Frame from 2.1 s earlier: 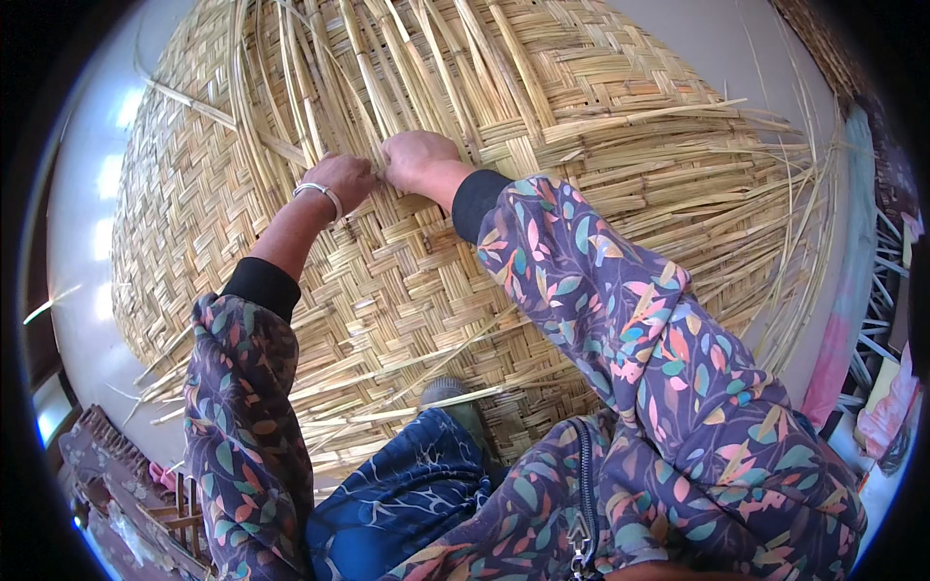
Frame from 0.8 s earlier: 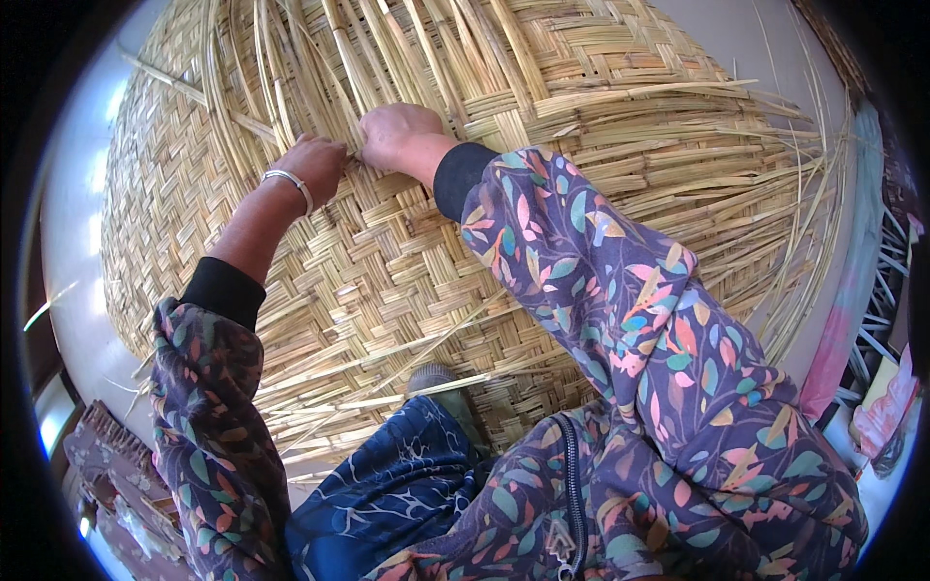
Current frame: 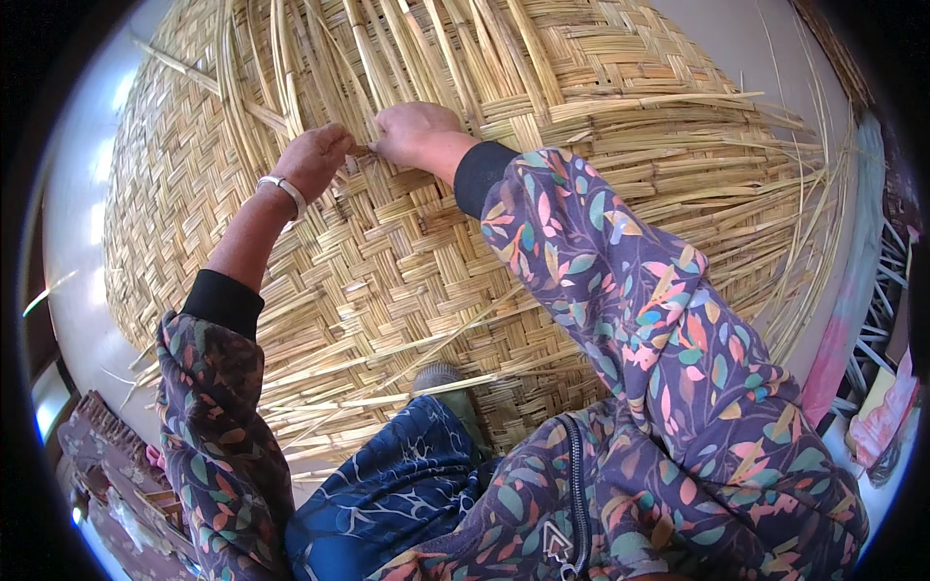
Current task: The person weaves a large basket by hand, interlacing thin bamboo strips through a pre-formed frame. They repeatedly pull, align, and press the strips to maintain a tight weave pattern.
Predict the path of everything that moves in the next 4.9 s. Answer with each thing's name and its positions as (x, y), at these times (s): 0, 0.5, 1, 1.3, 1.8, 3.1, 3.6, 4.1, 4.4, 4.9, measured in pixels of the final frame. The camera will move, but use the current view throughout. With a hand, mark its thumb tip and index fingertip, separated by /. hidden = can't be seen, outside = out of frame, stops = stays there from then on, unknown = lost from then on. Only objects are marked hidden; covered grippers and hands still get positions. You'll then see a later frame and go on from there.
wide flat bamboo strip: (362, 150) (352, 142) (312, 119) (326, 126) (290, 162) (376, 152) (389, 151) (368, 164) stops
left hand: (351, 144)/(350, 152) (257, 100)/(252, 88) (216, 94)/(229, 93) (220, 83)/(235, 84) (196, 202)/(195, 200) (376, 162)/(376, 140) (388, 155)/(372, 158) (367, 137)/(361, 154) (363, 137)/(359, 152) (369, 146)/(366, 152)
right hand: (378, 146)/(393, 140) (368, 132)/(389, 129) (380, 162)/(400, 150) (376, 168)/(392, 154) (383, 135)/(404, 142) (398, 147)/(401, 147) (367, 95)/(389, 91) (359, 90)/(369, 96) (354, 119)/(364, 104) (356, 117)/(364, 107)

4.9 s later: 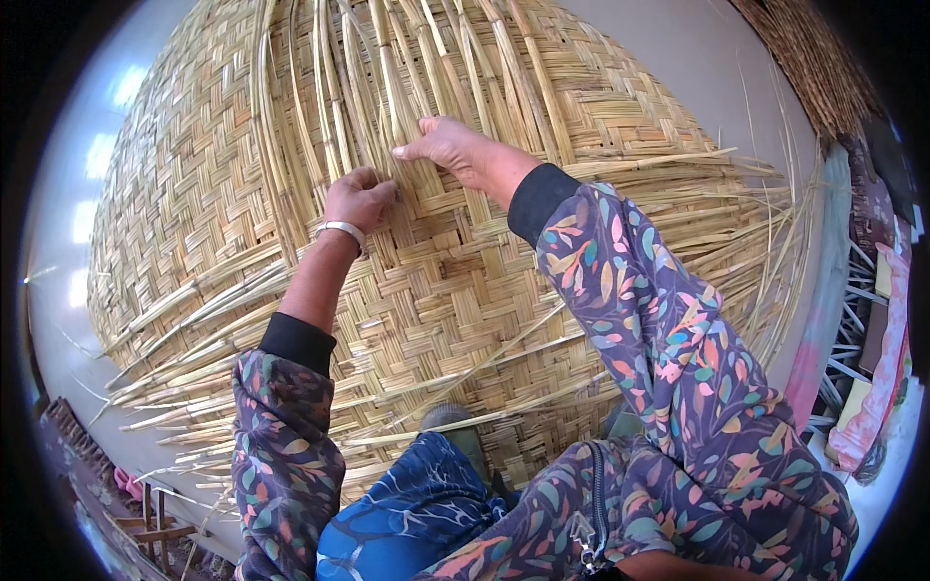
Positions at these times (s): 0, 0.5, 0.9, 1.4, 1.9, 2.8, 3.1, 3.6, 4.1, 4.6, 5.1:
wide flat bamboo strip: (389, 205) (396, 203) (393, 210) (393, 212) (325, 224) (354, 231) (362, 227) hidden hidden hidden hidden
long tan bamboo strip: (472, 421) (472, 421) (472, 421) (472, 421) (472, 421) (472, 421) (472, 421) (495, 402) (520, 323) stops
pale thin bamboo strip: hidden hidden hidden hidden hidden hidden hidden hidden (566, 396) (513, 390) (506, 331)
left hand: (393, 184)/(387, 189) (393, 195)/(393, 180) (385, 195)/(378, 176) (379, 207)/(379, 186) (275, 219)/(265, 219) (355, 250)/(332, 212) (366, 271)/(340, 231) (402, 428)/(396, 417) (340, 366)/(324, 360) (390, 429)/(383, 416) (351, 393)/(339, 390)
right hand: (389, 153)/(393, 144) (421, 167)/(419, 161) (437, 181)/(435, 168) (457, 196)/(440, 175) (429, 197)/(397, 177) (426, 205)/(402, 178) (471, 264)/(448, 243) (560, 380)/(564, 374) (610, 295)/(615, 288) (556, 387)/(554, 383) (562, 342)/(567, 333)

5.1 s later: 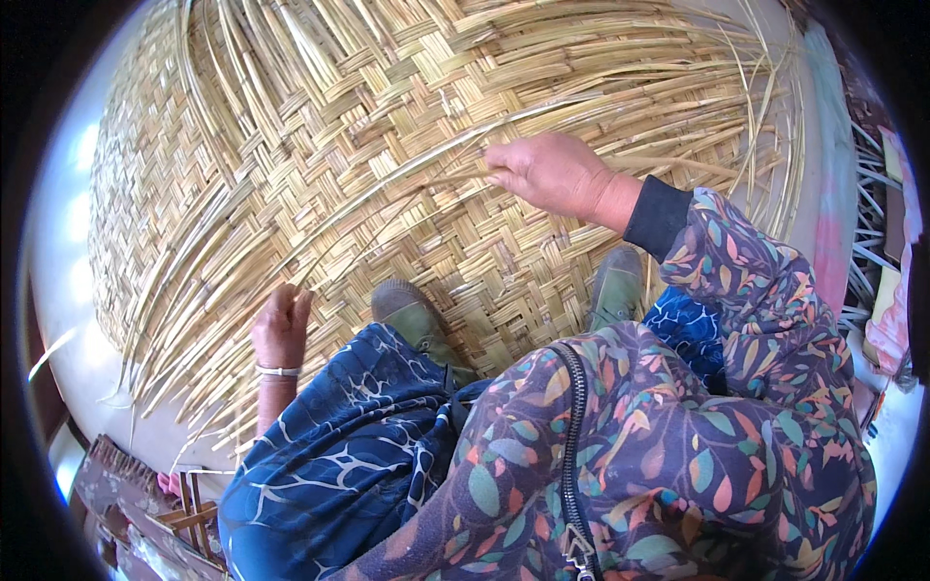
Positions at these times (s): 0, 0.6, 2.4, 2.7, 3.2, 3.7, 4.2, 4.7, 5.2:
long tan bamboo strip: (414, 164) (414, 164) (325, 150) (332, 124) (349, 128) (393, 138) stops
pale thin bamboo strip: (429, 184) (395, 246) (404, 181) stops
long tapered bamboo strip: hidden hidden hidden (290, 290) (290, 290) (256, 379) (144, 410) (95, 237) hidden
left hand: (300, 297)/(290, 298) (303, 301)/(295, 303) (197, 266)/(193, 250) (189, 293)/(185, 279) (256, 311)/(225, 292) (301, 321)/(293, 320) (193, 313)/(175, 310) (555, 70)/(563, 37) (457, 103)/(443, 102)
right hand: (496, 182)/(503, 175) (495, 196)/(487, 191) (469, 107)/(475, 99) (493, 59)/(494, 62) (447, 83)/(416, 70) (422, 209)/(410, 193) (322, 144)/(333, 130) (138, 166)/(147, 149) unknown

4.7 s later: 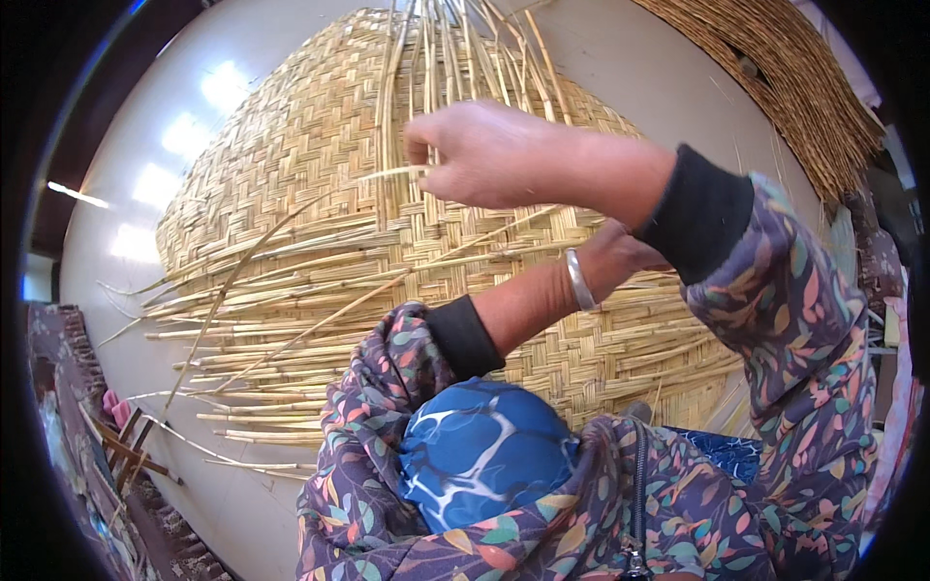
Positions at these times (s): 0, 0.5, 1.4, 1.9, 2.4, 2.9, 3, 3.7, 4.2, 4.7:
long tapered bamboo strip: (385, 173) (662, 105) (619, 239) (559, 241) (494, 215) (592, 151) (574, 148) (483, 109) (458, 127) (459, 120)
left hand: (668, 270)/(676, 253) (613, 268)/(603, 263) (346, 192)/(342, 196) (347, 258)/(346, 257) (334, 216)/(335, 216) (391, 166)/(386, 160) (394, 168)/(386, 164) (400, 160)/(387, 157) (407, 156)/(393, 164) (412, 150)/(404, 156)
right hand: (442, 168)/(439, 161) outside (685, 254)/(675, 245) (645, 230)/(639, 242) (580, 232)/(585, 232) (592, 172)/(585, 180) (579, 169)/(572, 176) (478, 128)/(475, 133) (462, 141)/(461, 146) (459, 136)/(464, 140)

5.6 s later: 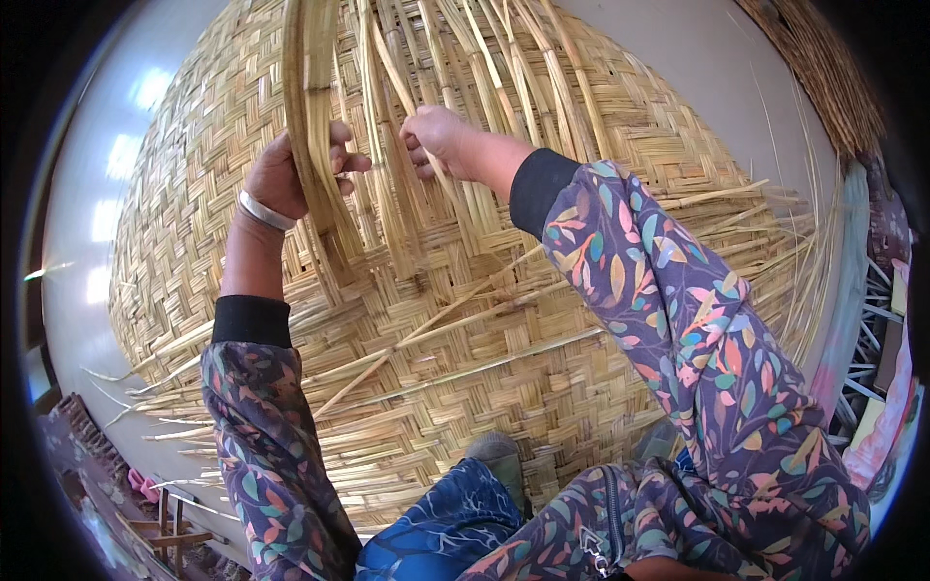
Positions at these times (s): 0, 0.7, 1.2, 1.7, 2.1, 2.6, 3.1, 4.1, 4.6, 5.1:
long tapered bamboo strip: (413, 113) (402, 125) (390, 123) (335, 122) (264, 195) (294, 237) (280, 247) (383, 212) (393, 232) (438, 218)
left hand: (289, 117)/(339, 132) (332, 105)/(364, 96) (357, 113)/(377, 119) (278, 93)/(287, 92) (241, 186)/(241, 187) (222, 266)/(223, 266) (183, 296)/(184, 296) (312, 227)/(299, 241) (348, 250)/(337, 237) (405, 245)/(388, 244)
right hand: (400, 136)/(398, 139) (413, 137)/(416, 150) (410, 151)/(407, 157) (412, 177)/(402, 177) (432, 173)/(436, 173) (461, 178)/(474, 176) (482, 165)/(496, 169) (453, 191)/(464, 190) (459, 210)/(465, 208) (542, 212)/(539, 220)

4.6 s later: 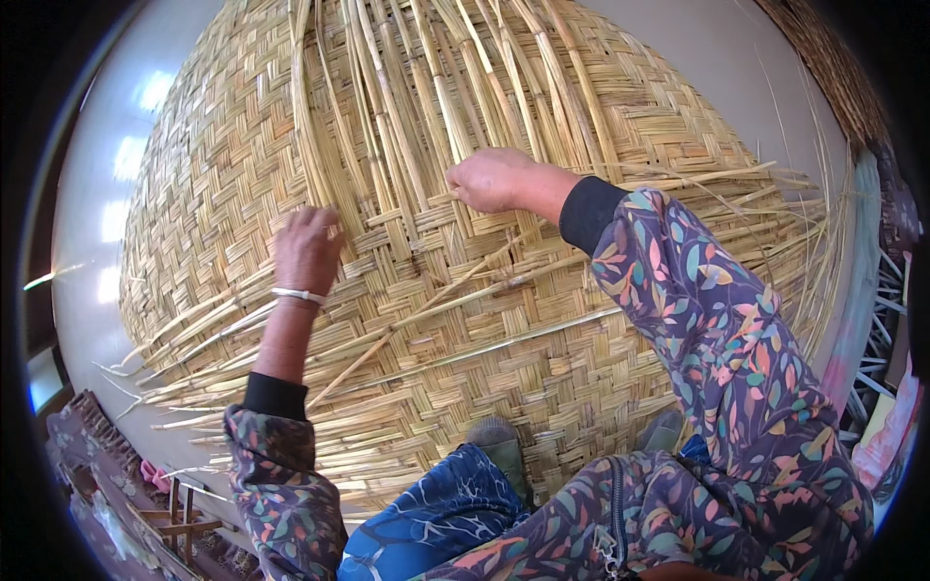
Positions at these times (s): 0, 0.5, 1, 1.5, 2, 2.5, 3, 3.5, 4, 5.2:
long tan bamboo strip: (480, 293) (480, 293) (480, 293) (480, 293) (480, 293) (480, 293) (480, 293) (480, 293) (480, 293) (559, 249)
long tapered bamboo strip: (389, 216) (437, 202) (440, 200) (447, 196) (461, 188) stops
narrow bamboo strip: hidden hidden hidden (797, 160) (806, 182) (900, 243) (838, 165) hidden hidden hidden
left hand: (348, 237)/(337, 225) (407, 232)/(390, 231) (394, 236)/(381, 208) (377, 240)/(367, 213) (375, 252)/(359, 219) (393, 226)/(381, 200) (813, 148)/(849, 106) (599, 60)/(577, 34) (439, 274)/(446, 254) (473, 297)/(465, 303)
right hand: (461, 195)/(468, 193) (547, 195)/(545, 204) (697, 142)/(689, 144) (803, 151)/(801, 156) (818, 180)/(816, 175) unknown

